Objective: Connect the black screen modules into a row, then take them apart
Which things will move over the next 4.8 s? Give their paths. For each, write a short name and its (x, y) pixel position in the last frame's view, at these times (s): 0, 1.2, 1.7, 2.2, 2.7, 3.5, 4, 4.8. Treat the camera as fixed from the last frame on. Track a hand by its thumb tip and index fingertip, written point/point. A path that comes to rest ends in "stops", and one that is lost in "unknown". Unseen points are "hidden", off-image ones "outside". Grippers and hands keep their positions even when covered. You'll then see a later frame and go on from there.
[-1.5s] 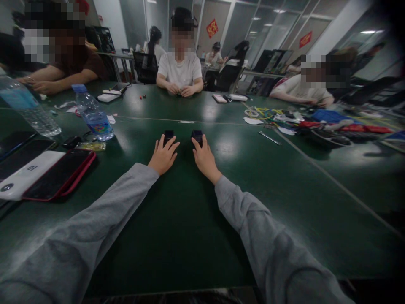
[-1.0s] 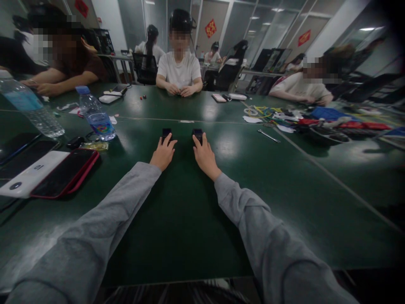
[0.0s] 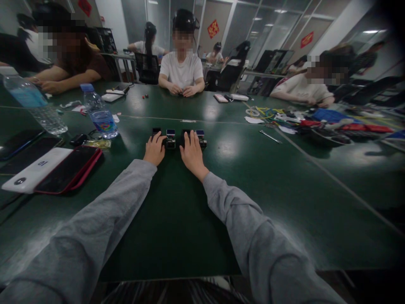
black plastic module cover: (156, 135) (168, 138) (169, 137) (169, 137) (170, 136) (169, 141) stops
circuit board with screen: (171, 139) (178, 140) stops
circuit board with screen: (201, 139) (201, 139) (201, 139) (201, 139) (201, 139) (198, 139) (198, 140) (218, 157)
left hand: (163, 146)/(166, 137) (173, 150)/(175, 137) (174, 150)/(176, 138) (176, 150)/(176, 138) (184, 152)/(187, 142) (160, 131)/(163, 128) (158, 141)/(160, 138) (158, 142)/(160, 139)
right hand: (183, 146)/(184, 133) (187, 149)/(182, 138) (193, 148)/(187, 140) (194, 149)/(187, 142) (206, 145)/(202, 138) (204, 143)/(201, 137) (212, 145)/(212, 141) (221, 162)/(222, 153)

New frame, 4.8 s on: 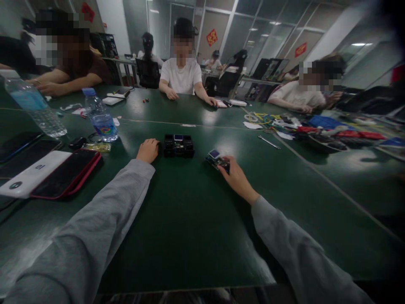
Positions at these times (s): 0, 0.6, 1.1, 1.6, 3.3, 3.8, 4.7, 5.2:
black plastic module cover: (188, 145) (188, 145) (188, 145) (195, 150) hidden hidden (250, 168) (198, 147)
circuit board with screen: (218, 161) (272, 185) (359, 223) (359, 223) (359, 223) hidden hidden hidden

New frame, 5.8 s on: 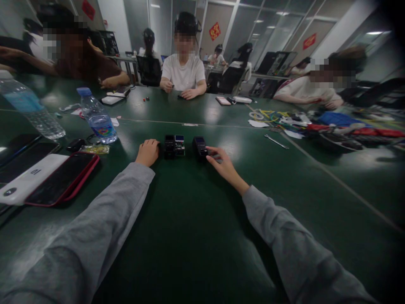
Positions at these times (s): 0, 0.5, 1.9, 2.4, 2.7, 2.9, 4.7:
circuit board with screen: (180, 145) (180, 145) (210, 200) (283, 218) (345, 232) outside outside
left hand: (158, 147)/(160, 144) (158, 147)/(160, 144) (158, 147)/(160, 144) (160, 149)/(160, 137) (162, 150)/(163, 133) (166, 152)/(168, 135) (169, 151)/(171, 149)
right hand: (208, 157)/(207, 148) (201, 164)/(198, 149) (224, 216)/(216, 195) unknown

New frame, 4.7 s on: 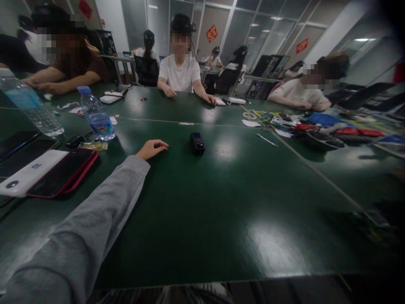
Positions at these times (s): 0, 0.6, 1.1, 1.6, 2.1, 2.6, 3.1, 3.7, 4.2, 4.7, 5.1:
black plastic module cover: hidden hidden (254, 195) (171, 150) (172, 148) (172, 148) (174, 144) (174, 142) stops
left hand: (166, 148)/(167, 146) (166, 148)/(168, 146) (166, 148)/(168, 147) (161, 141)/(165, 139) (160, 141)/(165, 140) (166, 146)/(171, 146) (168, 145)/(173, 144) (175, 152)/(174, 139) (174, 152)/(172, 146) stops

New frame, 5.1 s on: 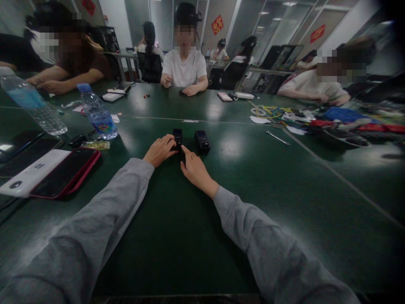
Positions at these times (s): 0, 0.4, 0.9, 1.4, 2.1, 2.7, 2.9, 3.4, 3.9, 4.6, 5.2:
left hand: (178, 152)/(175, 146) (178, 151)/(175, 147) (179, 152)/(176, 147) (178, 152)/(176, 147) (178, 152)/(175, 147) (177, 151)/(176, 147) (177, 150)/(176, 147) (178, 150)/(175, 145) (178, 152)/(179, 141) (178, 153)/(181, 138) (178, 152)/(179, 136)
right hand: (183, 162)/(182, 146) (183, 162)/(182, 146) (183, 162)/(182, 146) (183, 162)/(181, 144) (183, 162)/(180, 146) (183, 161)/(180, 145) (183, 161)/(180, 145) (184, 162)/(184, 141) (201, 147)/(206, 133) (199, 151)/(199, 139) (200, 151)/(199, 138)

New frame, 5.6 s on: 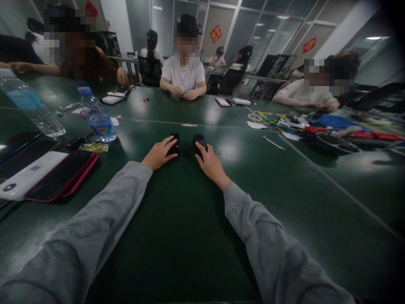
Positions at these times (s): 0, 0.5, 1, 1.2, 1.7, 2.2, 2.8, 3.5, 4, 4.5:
black plastic module cover: (174, 144) (174, 143) (174, 143) (174, 143) (175, 141) (161, 136) (162, 141) (162, 143) stops
black plastic module cover: (199, 145) (205, 142) (190, 141) stops
left hand: (177, 156)/(177, 140) (177, 155)/(177, 141) (178, 157)/(177, 140) (181, 158)/(179, 140) (179, 154)/(179, 140) (166, 149)/(166, 135) (170, 153)/(175, 146) (155, 145)/(161, 145) (162, 145)/(167, 147) (163, 146)/(167, 148)
right hand: (198, 155)/(197, 143) (203, 152)/(203, 140) (188, 153)/(186, 141) (187, 155)/(188, 143) (187, 154)/(189, 143) (187, 155)/(189, 142) (190, 154)/(188, 145) (180, 162)/(175, 149) stops

